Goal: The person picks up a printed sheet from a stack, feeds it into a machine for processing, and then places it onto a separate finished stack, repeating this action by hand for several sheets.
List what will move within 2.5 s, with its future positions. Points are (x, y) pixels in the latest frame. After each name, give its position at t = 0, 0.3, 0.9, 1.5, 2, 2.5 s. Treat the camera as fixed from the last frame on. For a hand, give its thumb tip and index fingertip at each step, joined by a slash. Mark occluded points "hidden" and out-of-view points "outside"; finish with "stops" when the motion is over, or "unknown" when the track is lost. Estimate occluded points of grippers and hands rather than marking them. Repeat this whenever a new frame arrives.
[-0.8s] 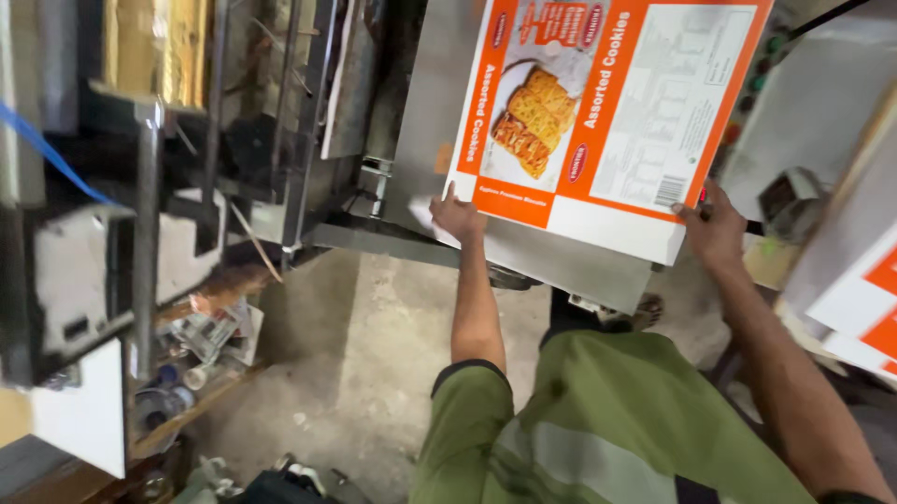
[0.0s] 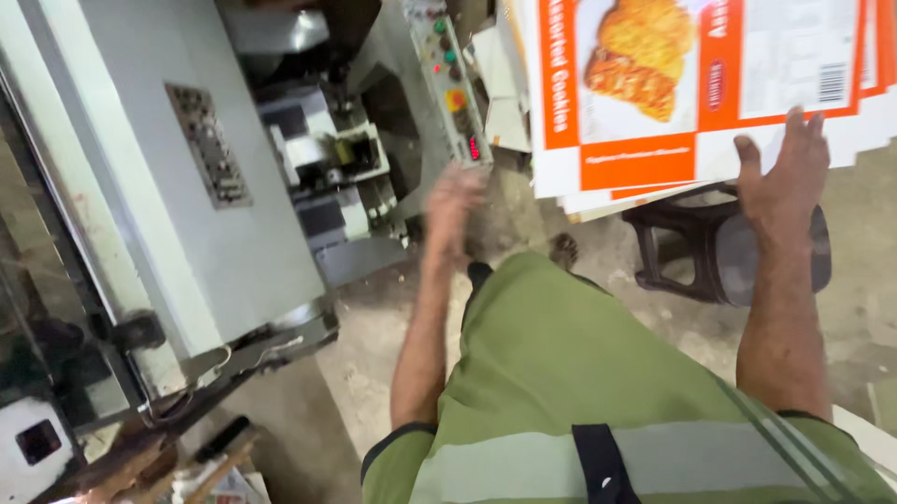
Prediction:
orange and white printed cookie box sheet: (701, 63) (706, 37) (499, 53) (357, 128) hidden hidden
orange and white printed cookie box sheet: hidden hidden hidden hidden (654, 52) (683, 40)
left hand: (467, 178)/(467, 160) (559, 172)/(522, 142) (354, 194)/(340, 172) (307, 249)/(300, 241) (283, 213)/(277, 197) (537, 164)/(512, 133)
right hand: (741, 144)/(800, 113) (689, 163)/(735, 138) (643, 134)/(649, 118) (433, 185)/(434, 159) (600, 131)/(621, 90) (667, 166)/(703, 142)

